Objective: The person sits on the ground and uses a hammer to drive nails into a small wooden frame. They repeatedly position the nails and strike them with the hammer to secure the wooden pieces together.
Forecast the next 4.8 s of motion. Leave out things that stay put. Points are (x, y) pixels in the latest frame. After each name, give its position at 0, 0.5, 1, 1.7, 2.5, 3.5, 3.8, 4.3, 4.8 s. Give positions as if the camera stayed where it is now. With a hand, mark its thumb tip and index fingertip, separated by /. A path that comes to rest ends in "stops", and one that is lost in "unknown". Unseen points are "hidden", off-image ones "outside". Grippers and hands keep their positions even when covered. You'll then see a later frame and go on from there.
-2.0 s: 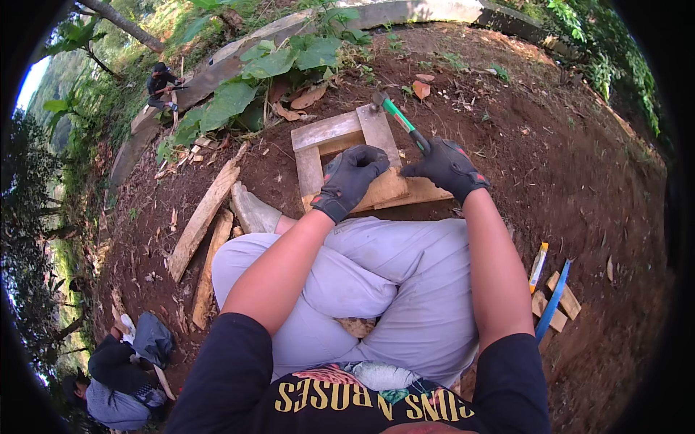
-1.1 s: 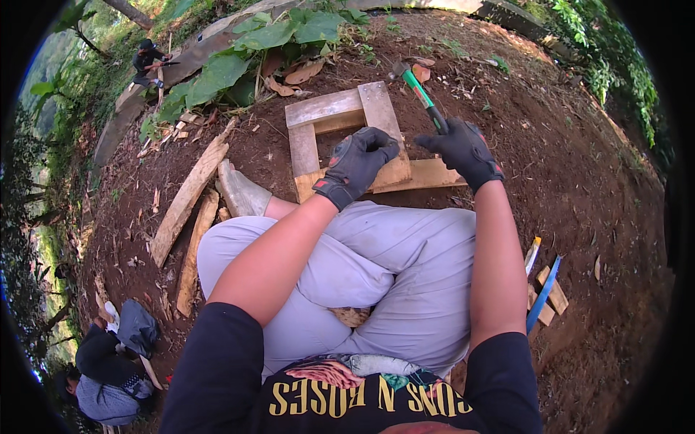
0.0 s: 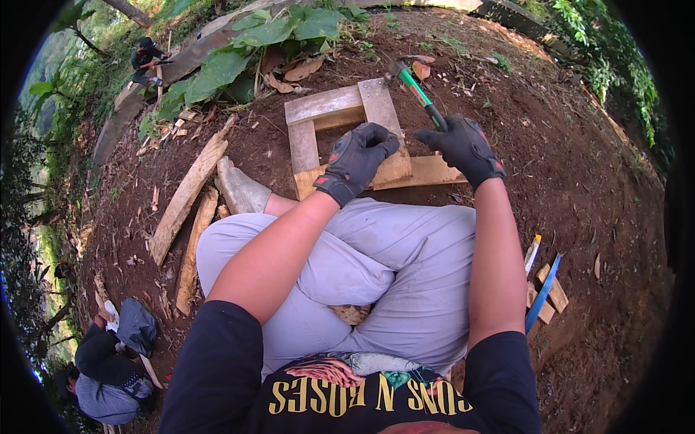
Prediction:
green-handled claw hammer: (416, 91) (415, 92) (415, 93) (431, 101) (425, 149) (452, 168) (447, 170) (427, 172) (443, 167)
left hand: (396, 144)/(389, 144) (396, 145)/(389, 144) (395, 146)/(388, 145) (404, 148)/(399, 146) stops
right hand: (416, 135)/(444, 146) (416, 135)/(443, 145) (417, 136)/(443, 148) (455, 155)/(461, 159) (454, 224)/(455, 201) (447, 243)/(454, 221) (441, 246)/(453, 221) (432, 244)/(439, 222) (436, 245)/(451, 220)

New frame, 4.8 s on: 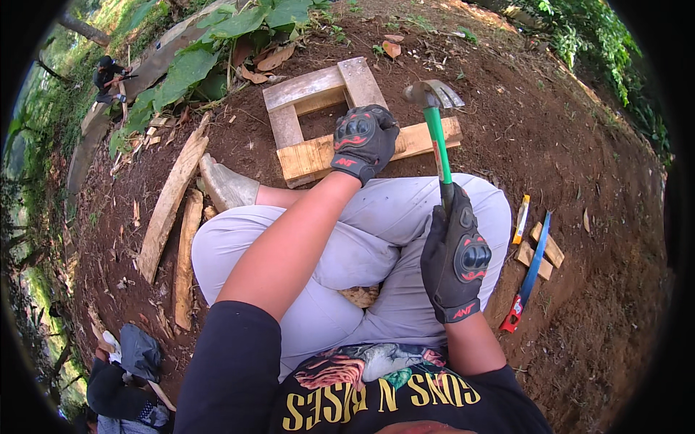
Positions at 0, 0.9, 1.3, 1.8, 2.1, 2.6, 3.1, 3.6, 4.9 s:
green-handled claw hammer: (438, 136) (419, 148) (420, 147) (418, 148) (419, 148) (440, 143) (411, 153) (414, 135) (423, 172)
left hand: (392, 129)/(386, 125) (394, 134)/(379, 120) (395, 139)/(382, 120) (393, 132)/(388, 127) (393, 132)/(386, 128) (394, 130)/(391, 125) (386, 134)/(384, 130) (378, 127)/(379, 122) (397, 146)/(382, 117)
right hand: (441, 212)/(452, 186) (434, 204)/(436, 192) (433, 204)/(439, 191) (432, 207)/(438, 195) (431, 205)/(436, 196) (448, 217)/(459, 192) (424, 224)/(433, 199) (419, 220)/(438, 190) (435, 231)/(442, 214)

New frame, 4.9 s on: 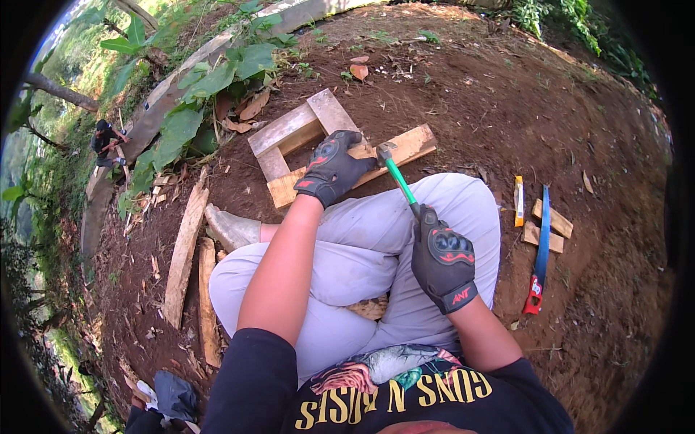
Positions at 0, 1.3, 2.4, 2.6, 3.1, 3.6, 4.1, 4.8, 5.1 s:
green-handled claw hammer: (399, 179) (426, 88) (414, 79) (413, 83) (413, 86) (409, 85) stops
thick light wooden plank: (402, 149) (395, 149) (384, 127) (383, 131) stops
left hand: (373, 161)/(354, 138) (358, 181)/(327, 156) (355, 157)/(324, 135) (355, 162)/(323, 135) (358, 158)/(325, 136) (357, 160)/(326, 139) (358, 161)/(325, 136) (349, 164)/(319, 133) (355, 166)/(323, 137)
right hand: (423, 230)/(426, 214) (418, 125)/(437, 121) (399, 105)/(414, 116) (400, 110)/(417, 120) stops

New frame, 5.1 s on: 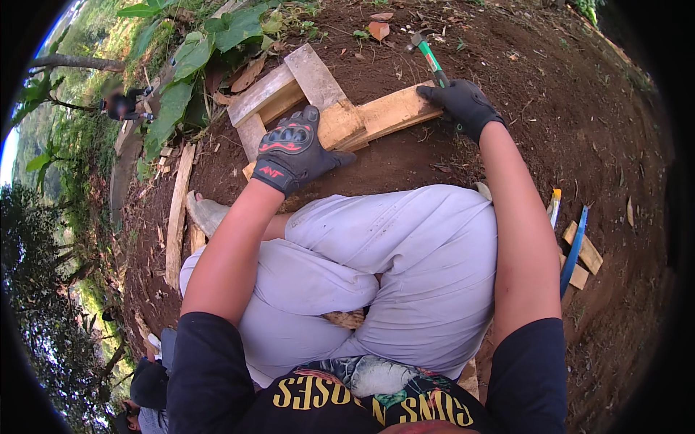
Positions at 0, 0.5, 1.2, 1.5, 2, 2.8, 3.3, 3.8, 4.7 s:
green-handled claw hammer: (431, 60) (431, 59) (433, 48) (432, 43) (390, 95) (452, 7) (476, 24) (413, 36) (366, 63)
thick light wooden plank: (393, 112) (398, 111) (400, 110) (400, 110) (362, 129) stops
left hand: (348, 156)/(314, 117) (355, 146)/(318, 117) (354, 146)/(320, 118) (356, 146)/(321, 118) (360, 147)/(324, 119) (359, 142)/(325, 114) (363, 143)/(330, 116) (376, 140)/(344, 108) (363, 144)/(329, 112)
right hand: (419, 89)/(437, 103) (423, 85)/(447, 102) (433, 74)/(454, 89) (441, 75)/(456, 86) (441, 149)/(445, 136) (474, 116)/(476, 107) (465, 120)/(472, 114) (438, 98)/(446, 83) (378, 111)/(399, 105)

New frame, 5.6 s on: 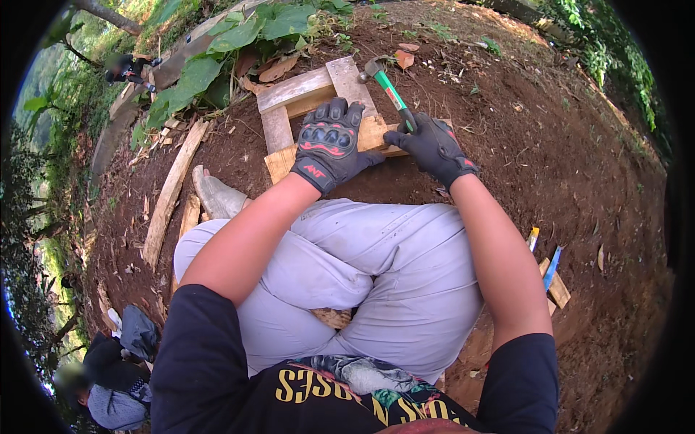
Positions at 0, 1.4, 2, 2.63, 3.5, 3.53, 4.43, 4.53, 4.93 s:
green-handled claw hammer: (391, 92) (443, 91) (443, 87) (422, 109) (421, 121) (414, 129) (440, 89) (429, 111) (406, 122)
left hand: (379, 154)/(356, 103) (382, 154)/(354, 126) (381, 152)/(354, 124) (384, 154)/(358, 126) (386, 156)/(362, 127) (385, 155)/(361, 127) (381, 154)/(356, 125) (381, 155)/(356, 126) (367, 165)/(347, 125)
right hand: (386, 138)/(407, 134) (457, 160)/(454, 151) (465, 154)/(464, 146) (454, 162)/(457, 154) (452, 166)/(456, 165) (452, 162)/(457, 161) (451, 159)/(451, 153) (448, 160)/(451, 156) (430, 157)/(442, 161)

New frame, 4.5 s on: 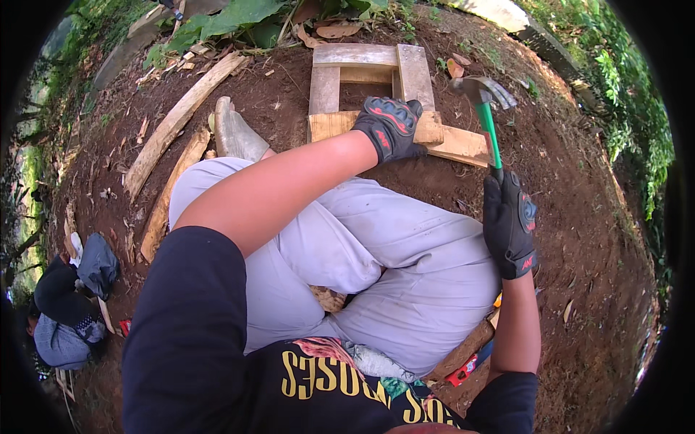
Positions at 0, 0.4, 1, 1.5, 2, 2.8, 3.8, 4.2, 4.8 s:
green-handled claw hammer: (489, 128) (455, 128) (454, 126) (482, 119) (531, 122) (466, 135) (535, 118) (563, 120) (499, 104)
left hand: (420, 150)/(404, 113) (405, 154)/(397, 109) (411, 152)/(398, 108) (369, 132)/(370, 108) (368, 130)/(369, 109) (376, 126)/(378, 107) (375, 130)/(377, 111) (373, 133)/(375, 111) (371, 123)/(374, 105)
right hand: (492, 179)/(492, 175) (468, 168)/(474, 176) (464, 169)/(469, 174) (493, 170)/(493, 172) (500, 181)/(501, 174) (485, 181)/(490, 187) (517, 170)/(511, 179) (517, 160)/(514, 174) (512, 159)/(512, 171)

